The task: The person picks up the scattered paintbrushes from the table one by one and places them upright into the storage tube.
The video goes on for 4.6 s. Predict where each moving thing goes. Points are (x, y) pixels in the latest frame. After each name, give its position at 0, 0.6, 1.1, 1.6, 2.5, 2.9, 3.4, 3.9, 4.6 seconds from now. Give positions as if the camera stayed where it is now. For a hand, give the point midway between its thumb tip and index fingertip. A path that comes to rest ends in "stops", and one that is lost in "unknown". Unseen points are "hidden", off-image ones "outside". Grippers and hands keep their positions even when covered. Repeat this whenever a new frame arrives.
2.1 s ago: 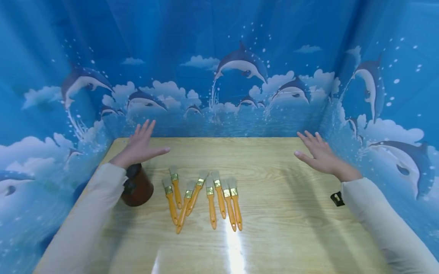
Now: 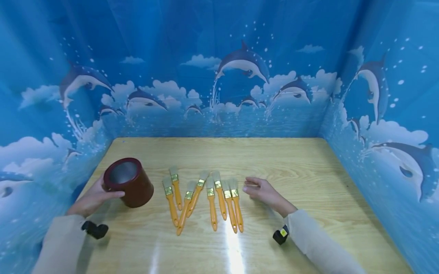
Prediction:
orange-handled paintbrush: (237, 206) (237, 206) (239, 207) (242, 203) (197, 169) (168, 158) (147, 156) (132, 170) (132, 170)
right hand: (245, 183) (234, 191) (234, 194) (236, 194) (196, 162) (170, 153) (151, 152) (144, 160) (181, 166)

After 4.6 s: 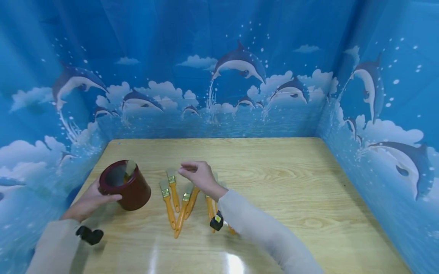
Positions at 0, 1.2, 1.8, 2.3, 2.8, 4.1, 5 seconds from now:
orange-handled paintbrush: (227, 211) (227, 211) (226, 209) (227, 209) (229, 209) (183, 173) (141, 157)
right hand: (178, 167) (224, 193) (222, 194) (222, 197) (225, 195) (187, 164) (150, 151)

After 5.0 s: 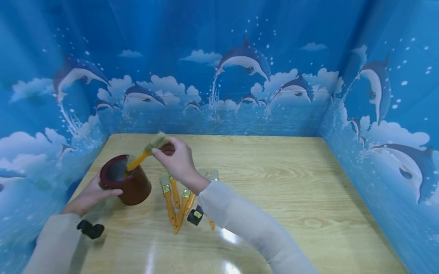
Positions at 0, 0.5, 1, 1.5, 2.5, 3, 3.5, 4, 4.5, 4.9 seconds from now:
orange-handled paintbrush: (145, 154) (141, 160) (125, 175) stops
orange-handled paintbrush: (215, 178) (215, 178) (215, 178) (215, 178) (215, 178) (217, 195) (220, 194) (223, 193) (220, 184) (201, 171)
right hand: (152, 147) (144, 156) (155, 157) (188, 164) (217, 181) (214, 184) (215, 184) (219, 185) (216, 174) (201, 161)

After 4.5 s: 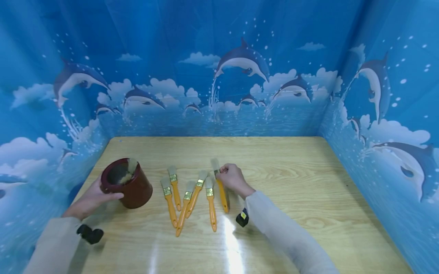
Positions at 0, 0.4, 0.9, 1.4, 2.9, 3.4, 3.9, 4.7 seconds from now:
orange-handled paintbrush: (221, 186) (201, 173) (173, 154) (153, 148) (119, 173) stops
right hand: (217, 175) (201, 162) (174, 151) (157, 144) (170, 162) (203, 171) (210, 188) (210, 193)

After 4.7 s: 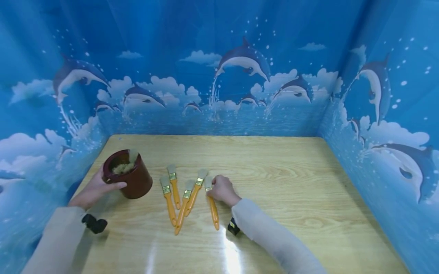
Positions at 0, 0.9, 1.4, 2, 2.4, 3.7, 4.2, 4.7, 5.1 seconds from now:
orange-handled paintbrush: (213, 204) (220, 198) (210, 182) (186, 163) (171, 150) (135, 158) (135, 158) (133, 156) (127, 158)
right hand: (209, 192) (218, 187) (207, 172) (188, 157) (175, 145) (153, 146) (148, 154) (138, 143) (126, 140)

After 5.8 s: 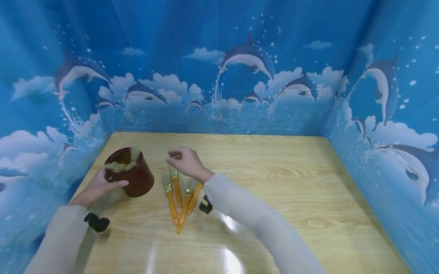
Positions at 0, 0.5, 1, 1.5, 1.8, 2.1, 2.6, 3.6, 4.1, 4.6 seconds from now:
orange-handled paintbrush: (196, 193) (196, 193) (197, 192) (208, 192) (208, 191) (204, 183) (180, 156) (134, 142) (131, 153) (125, 157)
right hand: (165, 156) (196, 169) (201, 182) (206, 183) (208, 180) (205, 171) (180, 146) (134, 134) (130, 147) (147, 148)

